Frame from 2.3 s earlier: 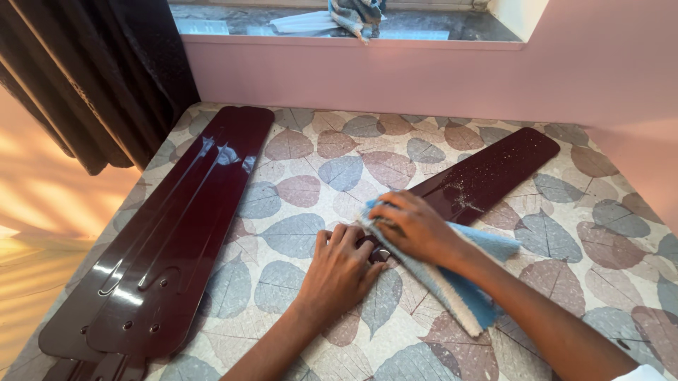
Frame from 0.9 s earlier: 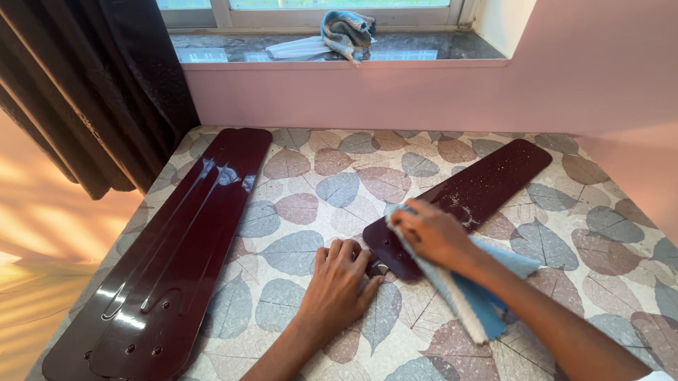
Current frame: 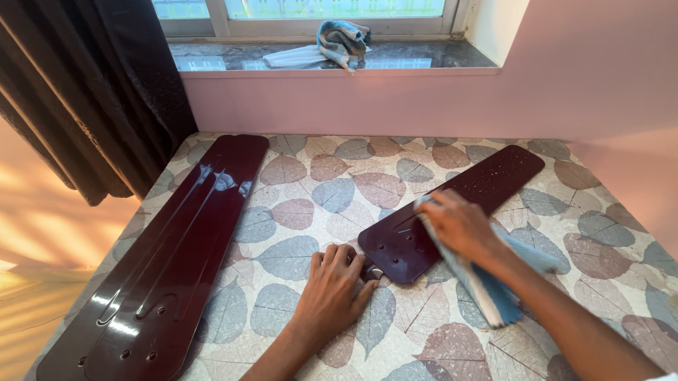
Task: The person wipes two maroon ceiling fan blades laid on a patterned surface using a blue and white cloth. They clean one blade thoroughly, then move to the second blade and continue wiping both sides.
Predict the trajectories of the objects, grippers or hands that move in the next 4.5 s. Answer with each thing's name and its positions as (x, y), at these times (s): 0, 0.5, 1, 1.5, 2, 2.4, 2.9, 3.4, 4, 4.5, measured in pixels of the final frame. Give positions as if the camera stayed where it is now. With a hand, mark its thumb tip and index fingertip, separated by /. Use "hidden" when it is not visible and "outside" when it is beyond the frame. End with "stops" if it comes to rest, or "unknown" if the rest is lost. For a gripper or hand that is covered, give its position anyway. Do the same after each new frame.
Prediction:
blue and white striped cloth: (489, 273) (488, 266) (465, 283) (448, 277) (479, 268) (475, 275) (476, 293) (480, 277) (494, 289) (497, 293)
right hand: (430, 215)/(418, 211) (428, 211)/(419, 205) (387, 236)/(379, 229) (374, 252)/(355, 243) (425, 221)/(404, 209) (411, 232)/(393, 223) (414, 259)/(386, 246) (424, 253)/(391, 245) (422, 252)/(403, 238) (429, 247)/(414, 234)

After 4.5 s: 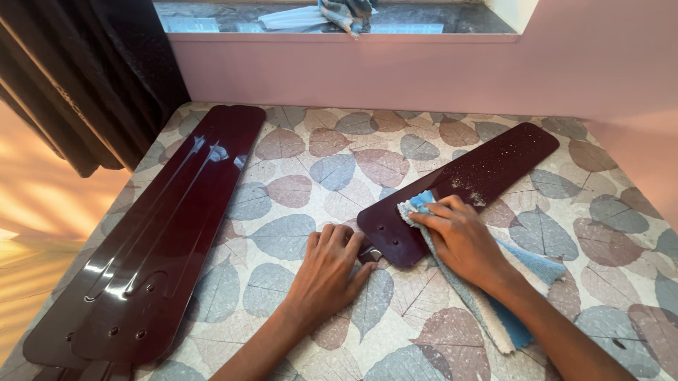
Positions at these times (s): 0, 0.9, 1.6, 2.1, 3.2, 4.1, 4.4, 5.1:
maroon ceiling fan blade: (466, 189) (462, 210) (458, 214) (457, 214) (456, 217) (454, 218) (453, 216) (448, 215)
blue and white striped cloth: (498, 279) (480, 295) (475, 282) (474, 282) (483, 294) (476, 275) (512, 272) (517, 262)
left hand: (374, 267)/(360, 239) (373, 268)/(360, 232) (371, 270)/(367, 249) (372, 271)/(366, 253) (360, 281)/(383, 260) (375, 278)/(378, 256) (376, 277)/(379, 263) (375, 275)/(377, 262)
right hand: (429, 230)/(415, 215) (416, 244)/(399, 226) (406, 266)/(381, 248) (397, 268)/(380, 251) (417, 258)/(402, 242) (400, 265)/(386, 253) (459, 221)/(436, 201) (462, 218)/(443, 193)

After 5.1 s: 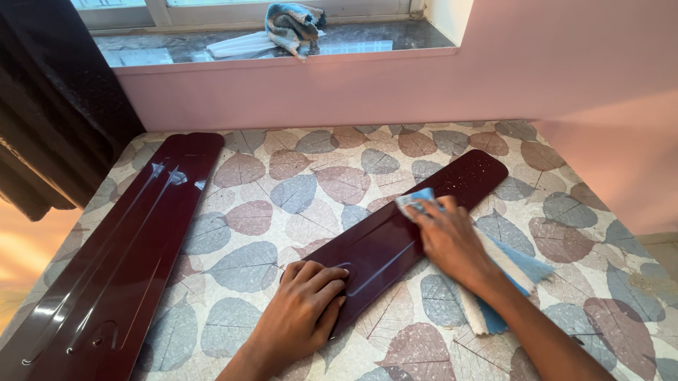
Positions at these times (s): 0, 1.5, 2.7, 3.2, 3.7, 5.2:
maroon ceiling fan blade: (409, 231) (409, 230) (402, 237) (399, 234) (396, 234) (336, 214)
blue and white striped cloth: (483, 269) (479, 264) (469, 262) (490, 256) (487, 255) (449, 269)
left hand: (342, 300)/(344, 286) (342, 300)/(344, 286) (392, 218)/(396, 194) (390, 218)/(392, 201) (385, 216)/(388, 198) (341, 161)/(340, 162)
right hand: (427, 230)/(407, 206) (439, 222)/(419, 199) (443, 218)/(429, 200) (470, 211)/(458, 191) (473, 215)/(459, 190) (411, 227)/(396, 217)

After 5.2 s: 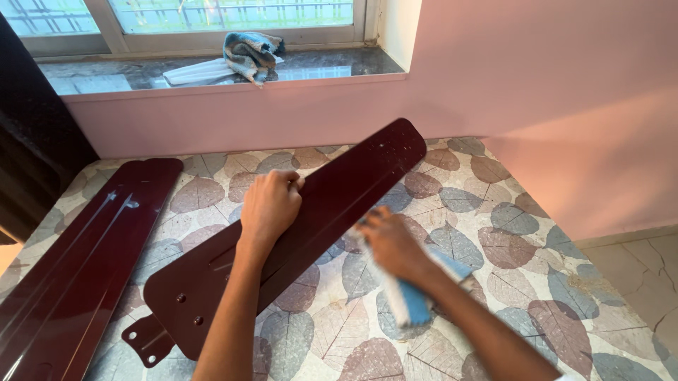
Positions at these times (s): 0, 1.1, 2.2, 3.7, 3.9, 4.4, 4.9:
maroon ceiling fan blade: (295, 231) (332, 263) stops
blue and white striped cloth: (408, 280) (423, 283) (476, 259) (449, 268) (450, 262) (501, 269) (508, 270)
left hand: (298, 179)/(299, 180) (334, 222)/(331, 227) (330, 231)/(328, 231) (334, 229)/(330, 230) stops
right hand: (371, 241)/(357, 232) (407, 246)/(381, 224) (439, 229)/(425, 209) (420, 226)/(404, 206) (422, 222)/(406, 198) (489, 224)/(482, 210) (502, 231)/(498, 222)

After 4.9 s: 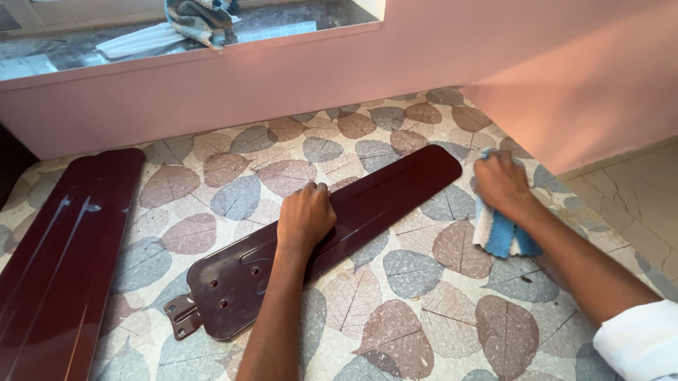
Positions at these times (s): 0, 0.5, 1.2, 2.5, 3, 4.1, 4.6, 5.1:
maroon ceiling fan blade: (331, 233) (332, 233) (332, 233) (336, 233) (335, 232) (353, 224) stops
blue and white striped cloth: (501, 217) (467, 209) (489, 209) (400, 235) (403, 236) (425, 242) (336, 300) (305, 275)
left hand: (326, 198)/(321, 202) (327, 199)/(322, 203) (327, 198)/(322, 203) (327, 201)/(324, 202) (327, 200)/(324, 201) (232, 233)/(226, 239) (213, 229)/(221, 231) (209, 221)/(219, 230)
right hand: (492, 180)/(486, 172) (427, 194)/(398, 168) (462, 181)/(438, 160) (412, 211)/(410, 196) (380, 218)/(367, 196) (385, 229)/(373, 216) (278, 300)/(260, 300) (255, 269)/(231, 275)

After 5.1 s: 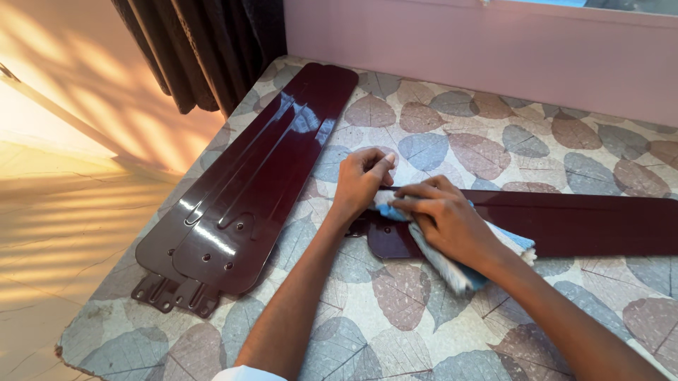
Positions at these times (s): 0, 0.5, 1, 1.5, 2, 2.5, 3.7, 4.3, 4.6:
blue and white striped cloth: (456, 246) (451, 249) (460, 248) (450, 249) (460, 226) (460, 233) (474, 284) (454, 259) (452, 265)
right hand: (412, 216)/(390, 210) (416, 236)/(386, 236) (420, 224)/(394, 218) (401, 248)/(383, 233) (404, 237)/(395, 218) (407, 230)/(393, 214) (414, 232)/(395, 222) (407, 210)/(380, 206) (411, 219)/(376, 219)

